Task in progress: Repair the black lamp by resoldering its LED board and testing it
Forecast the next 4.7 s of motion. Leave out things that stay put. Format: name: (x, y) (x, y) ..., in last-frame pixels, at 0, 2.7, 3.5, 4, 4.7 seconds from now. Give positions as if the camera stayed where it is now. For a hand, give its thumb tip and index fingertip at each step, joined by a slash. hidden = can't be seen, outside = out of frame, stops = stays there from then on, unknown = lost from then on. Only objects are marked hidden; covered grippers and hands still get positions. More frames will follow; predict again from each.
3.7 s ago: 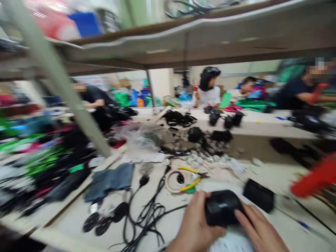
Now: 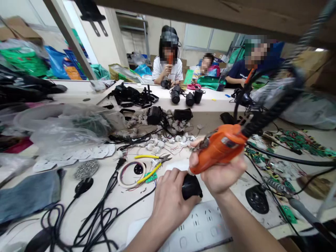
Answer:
black lamp body: (190, 190) (178, 189) (176, 187) (176, 187) (177, 182)
black lamp cover: (192, 185) (179, 181) (178, 179) (178, 179) (197, 138)
orange electric screwdriver: (219, 148) hidden (267, 155) stops
left hand: (196, 197)/(189, 177) (176, 205)/(163, 174) (171, 204)/(167, 178) (173, 202)/(167, 180) (176, 200)/(164, 179)

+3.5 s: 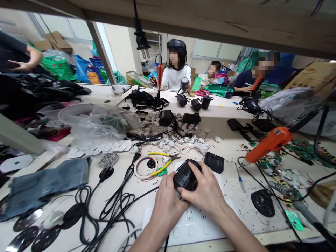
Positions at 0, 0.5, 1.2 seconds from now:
black lamp cover: (187, 175) (187, 175) (205, 140)
right hand: (185, 187)/(190, 162) (185, 187)/(189, 162) (199, 146)/(206, 134)

